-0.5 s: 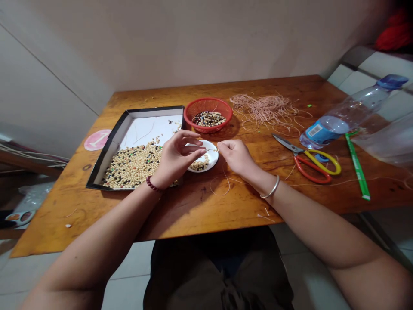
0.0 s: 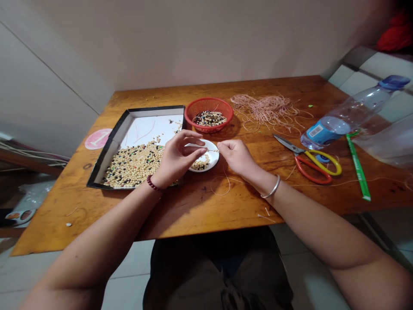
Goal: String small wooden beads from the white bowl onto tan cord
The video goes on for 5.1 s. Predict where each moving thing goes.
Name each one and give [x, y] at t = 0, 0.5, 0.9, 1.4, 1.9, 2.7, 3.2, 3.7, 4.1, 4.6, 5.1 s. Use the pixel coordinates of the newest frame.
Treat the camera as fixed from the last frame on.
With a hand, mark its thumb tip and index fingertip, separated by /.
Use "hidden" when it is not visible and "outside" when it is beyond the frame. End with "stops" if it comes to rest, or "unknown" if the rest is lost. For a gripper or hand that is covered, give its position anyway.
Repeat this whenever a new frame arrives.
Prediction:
tan cord strung with wooden beads: [215, 150] [212, 150] [214, 147] [218, 144] [217, 145] [215, 148] [216, 148] [215, 149] [214, 146] [206, 137] [203, 142]
left hand: [210, 152]/[201, 140] [205, 144]/[204, 144] [201, 149]/[202, 148] [208, 166]/[206, 158] [207, 165]/[203, 165] [206, 148]/[204, 146] [207, 148]/[205, 147] [209, 149]/[207, 148] [203, 143]/[201, 145] [193, 134]/[193, 138] [199, 140]/[197, 140]
right hand: [217, 143]/[226, 155] [215, 143]/[221, 155] [218, 143]/[226, 153] [219, 138]/[229, 150] [219, 140]/[230, 152] [219, 141]/[231, 153] [219, 140]/[230, 153] [214, 139]/[224, 154] [225, 124]/[224, 151] [216, 137]/[226, 145] [209, 145]/[215, 151]

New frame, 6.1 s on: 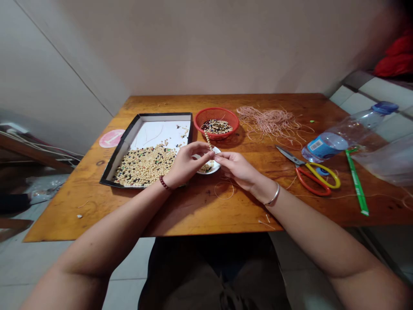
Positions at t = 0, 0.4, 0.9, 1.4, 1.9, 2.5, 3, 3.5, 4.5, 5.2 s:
tan cord strung with wooden beads: [209, 142] [211, 142] [222, 147] [222, 148] [223, 147] [222, 146] [219, 141] [224, 144] [198, 123] [224, 151]
left hand: [215, 154]/[212, 149] [215, 154]/[214, 148] [216, 161]/[218, 155] [215, 157]/[217, 153] [217, 156]/[216, 151] [212, 155]/[209, 154] [216, 153]/[214, 155] [218, 156]/[216, 159] [201, 138]/[200, 141] [216, 159]/[212, 161]
right hand: [212, 157]/[211, 161] [213, 156]/[213, 158] [229, 141]/[226, 142] [230, 139]/[229, 144] [233, 138]/[232, 143] [233, 137]/[232, 142] [221, 148]/[226, 145] [216, 152]/[220, 150] [216, 151]/[215, 161] [236, 132]/[231, 134]

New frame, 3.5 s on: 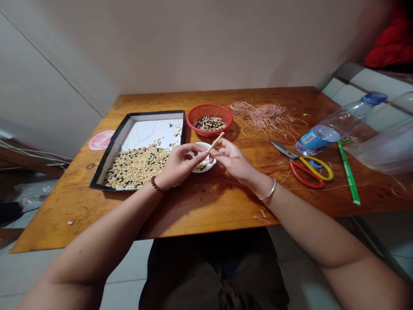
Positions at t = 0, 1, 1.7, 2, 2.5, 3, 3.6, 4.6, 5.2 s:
tan cord strung with wooden beads: [216, 141] [188, 122] [217, 149] [217, 149] [216, 152] [214, 154] [213, 152] [216, 142] [215, 143]
left hand: [210, 155]/[209, 157] [193, 136]/[192, 139] [209, 158]/[206, 160] [209, 158]/[206, 160] [206, 159]/[206, 162] [205, 158]/[205, 163] [206, 154]/[204, 160] [209, 152]/[205, 156] [208, 154]/[203, 156]
right hand: [208, 150]/[213, 148] [209, 150]/[208, 160] [228, 128]/[223, 132] [226, 131]/[220, 135] [225, 133]/[218, 136] [223, 135]/[216, 138] [224, 134]/[216, 138] [225, 132]/[225, 137] [222, 133]/[223, 137]

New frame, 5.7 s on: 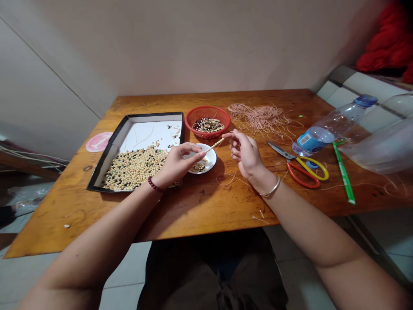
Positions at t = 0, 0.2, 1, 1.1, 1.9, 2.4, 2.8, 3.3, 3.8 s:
tan cord strung with wooden beads: [216, 145] [216, 145] [214, 145] [215, 143] [218, 148] [205, 170] [217, 166] stops
left hand: [207, 154]/[203, 156] [206, 155]/[203, 156] [206, 158]/[203, 156] [203, 161]/[202, 158] [199, 160]/[199, 160] [202, 151]/[200, 155] [207, 151]/[206, 153] [208, 155]/[209, 152] [208, 157]/[208, 157]
right hand: [233, 128]/[225, 138] [232, 128]/[225, 137] [222, 136]/[223, 138] [224, 134]/[225, 136] [221, 137]/[223, 140] [203, 162]/[205, 163] [209, 148]/[211, 153] [207, 154]/[211, 154] [206, 156]/[211, 155]

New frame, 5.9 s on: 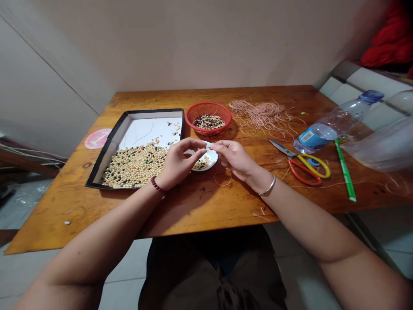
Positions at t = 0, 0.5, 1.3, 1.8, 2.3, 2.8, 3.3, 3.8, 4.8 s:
tan cord strung with wooden beads: [217, 156] [217, 155] [218, 155] [217, 155] [218, 157] [215, 153] [205, 150] [201, 152] [212, 135]
left hand: [209, 150]/[204, 147] [210, 153]/[199, 143] [210, 152]/[200, 144] [211, 155]/[199, 145] [211, 155]/[208, 152] [206, 148]/[204, 149] [199, 142]/[197, 146] [195, 141]/[195, 146] [209, 153]/[207, 154]
right hand: [209, 145]/[212, 151] [210, 147]/[216, 154] [210, 146]/[216, 152] [209, 148]/[214, 153] [210, 147]/[219, 153] [211, 146]/[212, 151] [208, 152]/[209, 161] [207, 163]/[205, 161] [209, 148]/[209, 147]

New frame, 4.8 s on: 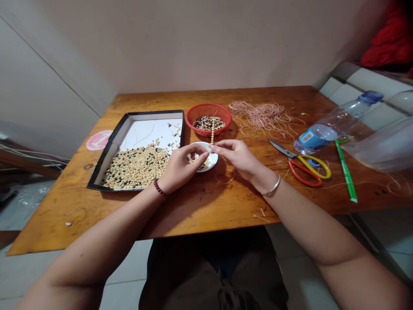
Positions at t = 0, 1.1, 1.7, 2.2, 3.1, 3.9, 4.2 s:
tan cord strung with wooden beads: [212, 136] [210, 137] [212, 137] [218, 142] [220, 149] stops
right hand: [209, 149]/[209, 148] [206, 152]/[205, 150] [225, 133]/[216, 136] [225, 131]/[224, 132] [226, 132]/[217, 137] stops

